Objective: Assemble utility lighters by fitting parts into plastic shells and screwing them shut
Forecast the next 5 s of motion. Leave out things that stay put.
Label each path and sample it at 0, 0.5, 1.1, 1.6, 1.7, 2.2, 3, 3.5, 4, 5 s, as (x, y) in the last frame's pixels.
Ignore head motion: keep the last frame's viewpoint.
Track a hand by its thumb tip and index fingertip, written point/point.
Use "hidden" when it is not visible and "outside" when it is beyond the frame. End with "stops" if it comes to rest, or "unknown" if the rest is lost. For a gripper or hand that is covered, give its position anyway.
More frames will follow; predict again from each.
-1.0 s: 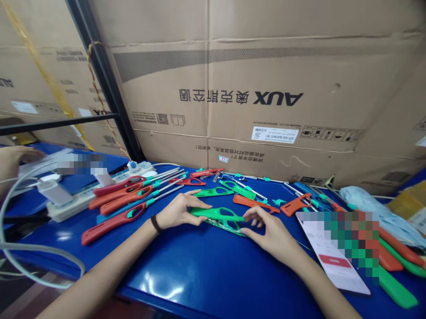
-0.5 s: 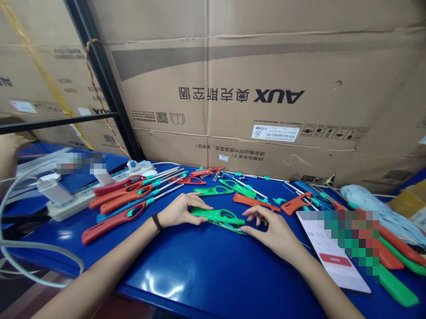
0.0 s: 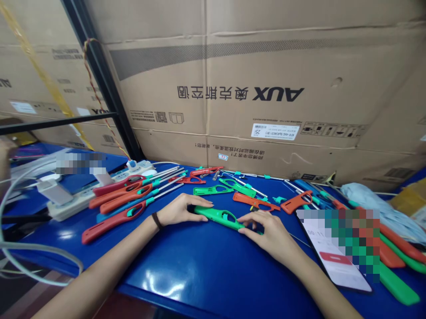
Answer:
green utility lighter: (224, 218) (224, 218) (225, 219) (225, 219) (225, 219) (227, 219) (226, 225) (226, 230) stops
left hand: (207, 222)/(215, 207) (206, 220)/(213, 207) (206, 223)/(213, 209) (208, 221)/(213, 210) (207, 222)/(214, 210) (211, 222)/(215, 210) (211, 210)/(206, 217) (188, 180)/(186, 187) (182, 196)/(181, 195) (186, 202)/(185, 201)
right hand: (241, 230)/(238, 224) (242, 228)/(239, 222) (245, 232)/(241, 226) (243, 230)/(237, 229) (243, 229)/(238, 231) (241, 231)/(236, 223) (240, 228)/(235, 226) (256, 216)/(256, 212) (260, 217)/(261, 213) (260, 218)/(259, 212)

